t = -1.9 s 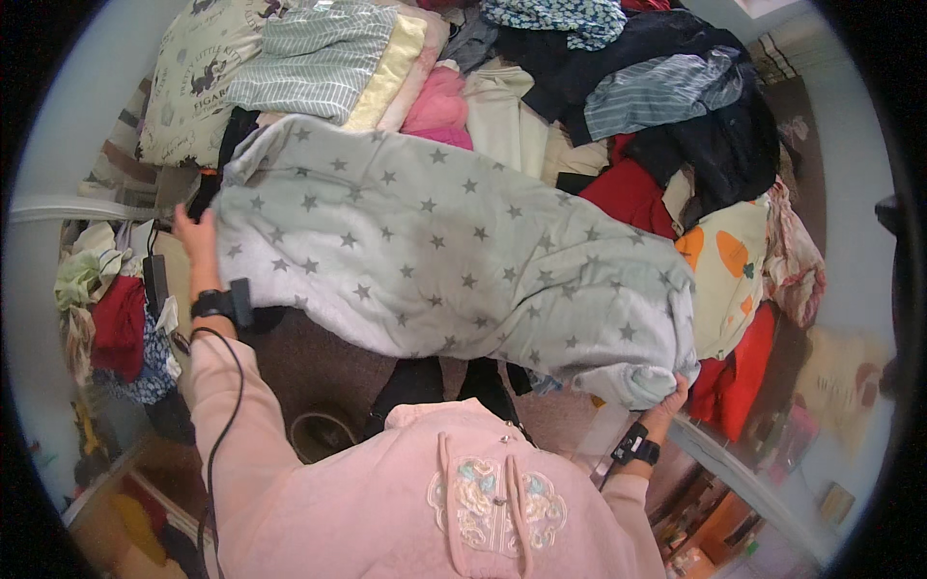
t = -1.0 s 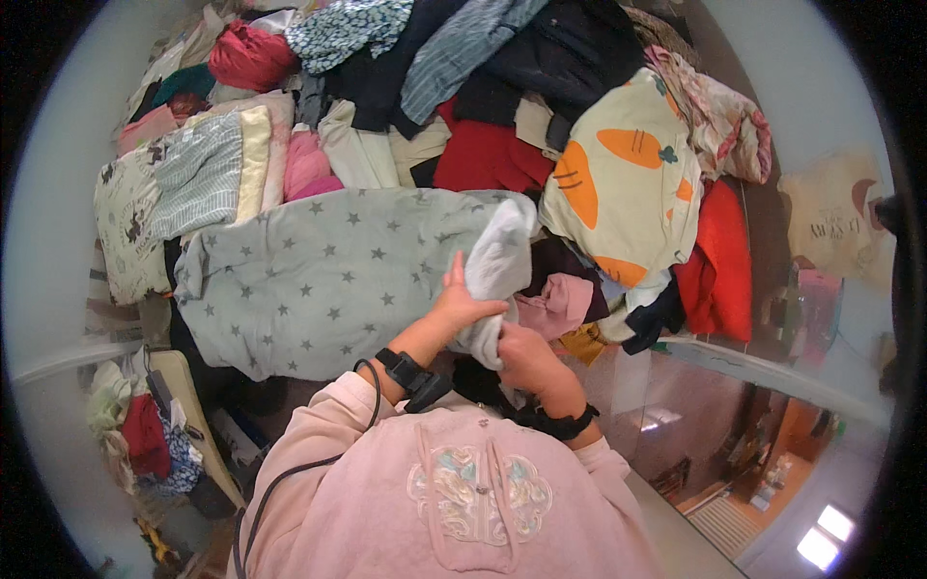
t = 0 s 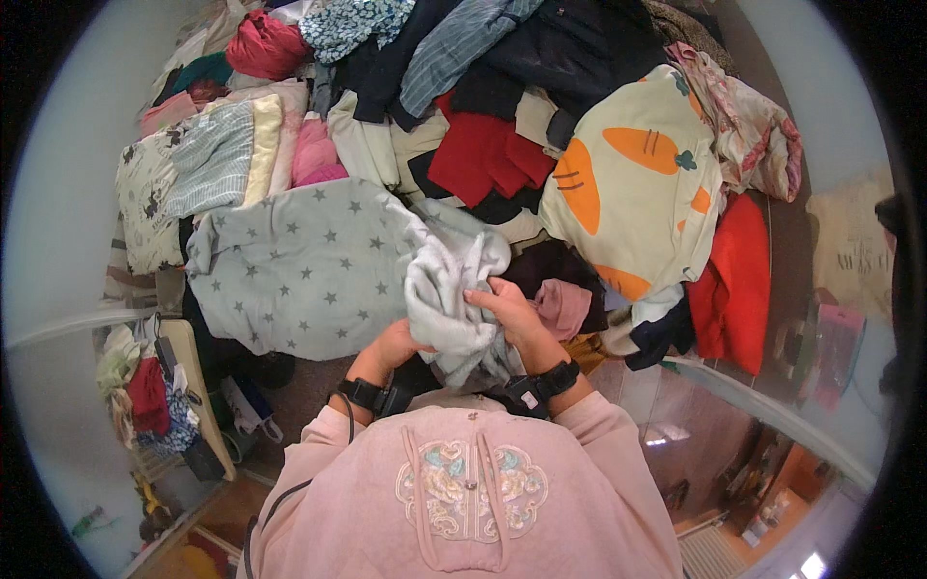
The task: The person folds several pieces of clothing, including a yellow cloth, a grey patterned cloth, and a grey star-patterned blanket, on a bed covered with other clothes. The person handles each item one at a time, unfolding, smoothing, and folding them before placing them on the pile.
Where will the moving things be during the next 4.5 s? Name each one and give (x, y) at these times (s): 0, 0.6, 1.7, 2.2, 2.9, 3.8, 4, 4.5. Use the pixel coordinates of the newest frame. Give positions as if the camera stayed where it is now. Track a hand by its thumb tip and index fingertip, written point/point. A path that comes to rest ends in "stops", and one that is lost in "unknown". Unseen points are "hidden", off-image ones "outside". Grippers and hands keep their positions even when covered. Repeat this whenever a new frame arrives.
grey star-patterned blanket: (355, 278) (365, 292) (290, 295) (280, 294) (291, 293) (253, 339) (234, 373) (202, 375)
left hand: (436, 345)/(445, 321) (302, 345)/(285, 341) (371, 329)/(362, 297) (371, 337)/(359, 307) (407, 348)/(407, 329) (350, 372)/(344, 353) (294, 389)/(283, 375) (251, 418)/(242, 413)
right hand: (469, 293)/(465, 283) (522, 306)/(515, 269) (400, 372)/(393, 353) (404, 327)/(403, 319) (414, 331)/(410, 332) (193, 241)/(182, 255) (63, 141)/(60, 151) unknown

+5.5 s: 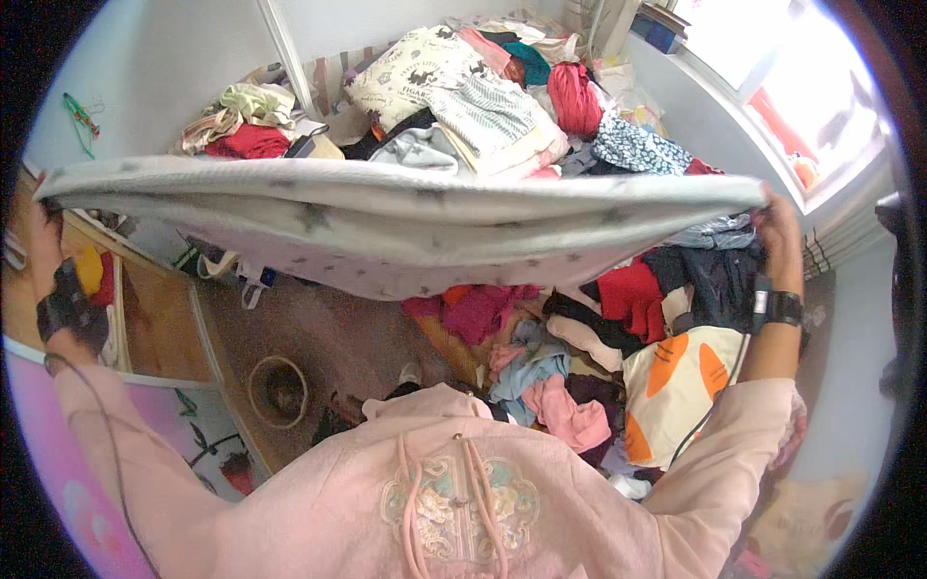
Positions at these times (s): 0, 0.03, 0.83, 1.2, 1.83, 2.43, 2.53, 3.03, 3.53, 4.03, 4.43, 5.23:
grey star-patterned blanket: (420, 224) (420, 209) (454, 245) (484, 255) (487, 220) (496, 227) (497, 228) (467, 248) (431, 256) (410, 271) (458, 235) (444, 262)
left hand: (65, 219)/(67, 205) (62, 215)/(65, 201) (148, 234)/(158, 220) (313, 226)/(322, 225) (513, 304)/(535, 278) (501, 314)/(510, 304) (495, 321)/(502, 312) (416, 391)/(451, 396) (374, 454)/(425, 472) (175, 396)/(198, 418) (372, 293)/(383, 306) (474, 368)/(487, 365)
right hand: (759, 190)/(757, 196) (780, 183)/(778, 186) (809, 268)/(805, 257) (710, 269)/(713, 252) (545, 302)/(578, 274) (517, 323)/(523, 305) (517, 323)/(518, 311) (497, 269)/(500, 266) (422, 312)/(437, 278) (503, 287)/(503, 274) (572, 302)/(559, 275) (514, 277)/(513, 283)

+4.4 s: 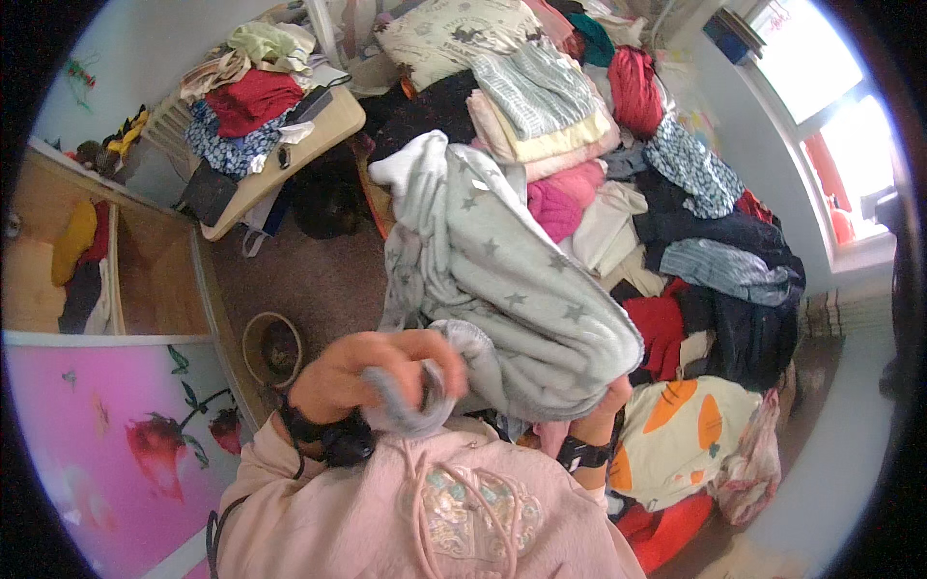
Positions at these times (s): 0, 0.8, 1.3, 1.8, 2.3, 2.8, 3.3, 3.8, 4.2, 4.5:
grey star-patterned blanket: (500, 289) (475, 309) (439, 341) (410, 350) (393, 338) (395, 334) (264, 207) (627, 154) (625, 352) (626, 371)
left hand: (391, 412)/(404, 426) (492, 447)/(504, 439) (361, 467)/(390, 481) (307, 440)/(332, 458) (280, 419)/(300, 448) (250, 381)/(277, 401) (153, 141)/(173, 123) outside (146, 68)/(156, 59) (196, 70)/(196, 68)
right hand: (604, 367)/(596, 327) (543, 305)/(539, 305) (490, 260)/(485, 258) (450, 288)/(455, 291) (443, 251)/(434, 257) (480, 284)/(470, 278) (494, 187)/(488, 182) unknown

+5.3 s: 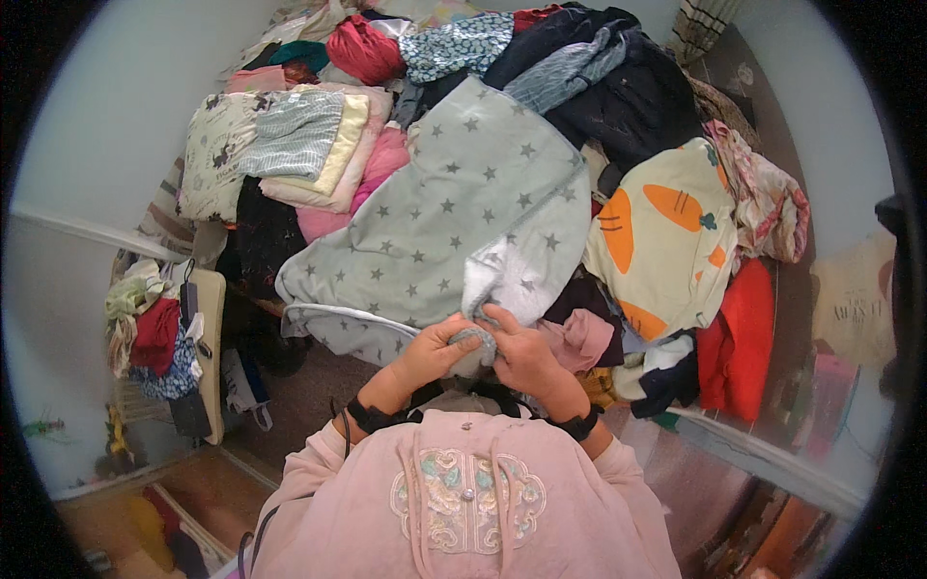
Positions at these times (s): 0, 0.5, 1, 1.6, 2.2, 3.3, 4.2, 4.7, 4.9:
grey star-patterned blanket: (456, 232) (433, 234) (426, 239) (428, 244) (427, 250) (436, 252) (433, 295) (399, 293) (309, 298)
left hand: (477, 343)/(484, 340) (467, 351)/(471, 342) (467, 377)/(466, 365) (466, 380)/(467, 369) (437, 363)/(441, 350) (220, 313)/(220, 304) (190, 519)/(189, 516) (213, 436)/(210, 428) (118, 370)/(115, 364)
right hand: (501, 352)/(482, 324) (485, 333)/(490, 316) (490, 336)/(490, 330) (493, 332)/(497, 319) (508, 339)/(514, 325) (643, 287)/(636, 277) (739, 296)/(732, 293) (634, 261)/(631, 260) (596, 93)/(587, 66)

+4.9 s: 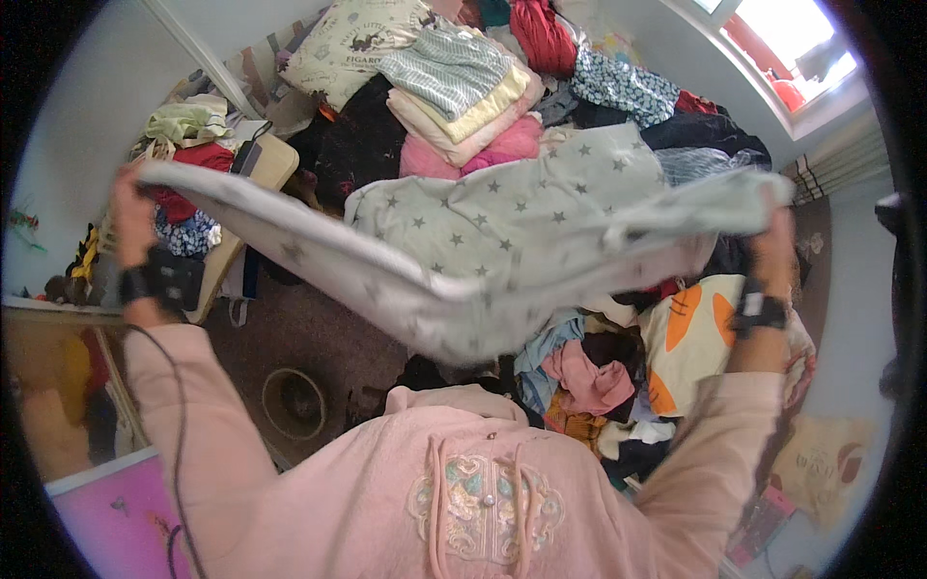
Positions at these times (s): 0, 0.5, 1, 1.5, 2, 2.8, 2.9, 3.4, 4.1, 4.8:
grey star-patterned blanket: (500, 246) hidden (471, 322) (565, 324) (568, 225) (522, 206) (526, 205) (524, 196) (537, 244) (527, 235)
left hand: (137, 192)/(136, 184) (41, 297)/(37, 290) (107, 310)/(104, 311) (190, 223)/(179, 212) (523, 266)/(525, 214) (497, 277)/(517, 251) (496, 274)/(512, 257) (494, 274)/(508, 264) (513, 176)/(531, 160) (515, 102)/(520, 87)

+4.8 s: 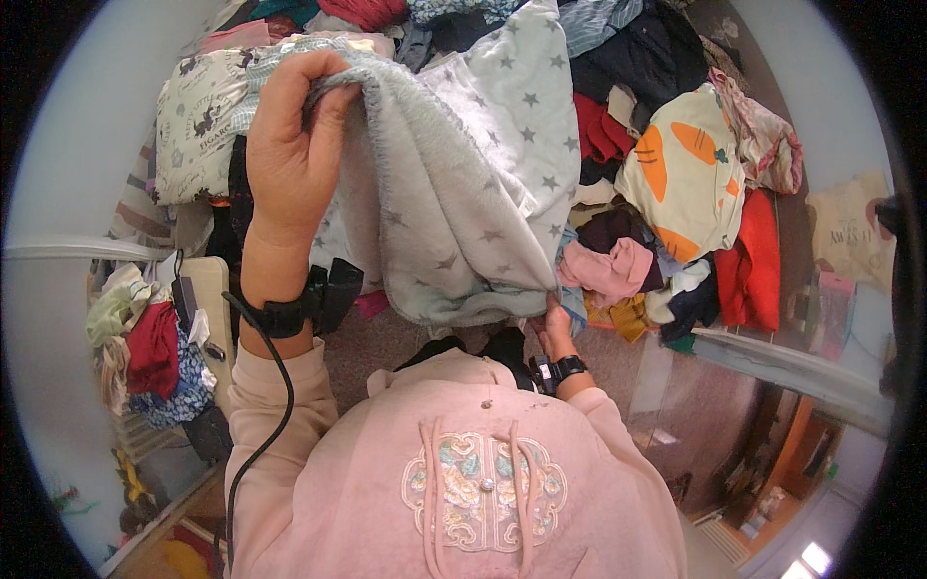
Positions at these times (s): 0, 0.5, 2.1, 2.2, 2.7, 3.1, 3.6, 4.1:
left hand: (349, 88)/(343, 68) (376, 64)/(371, 43) (350, 65)/(345, 45) (311, 70)/(307, 53) (264, 108)/(262, 98) (273, 124)/(271, 115) (273, 146)/(270, 137) (273, 181)/(270, 151)
right hand: (545, 294)/(540, 289) (511, 301)/(508, 300) (518, 287)/(521, 296) (538, 300)/(540, 303) (654, 321)/(658, 320) (651, 327)/(648, 325) (642, 348)/(641, 335) (632, 322)/(628, 323)

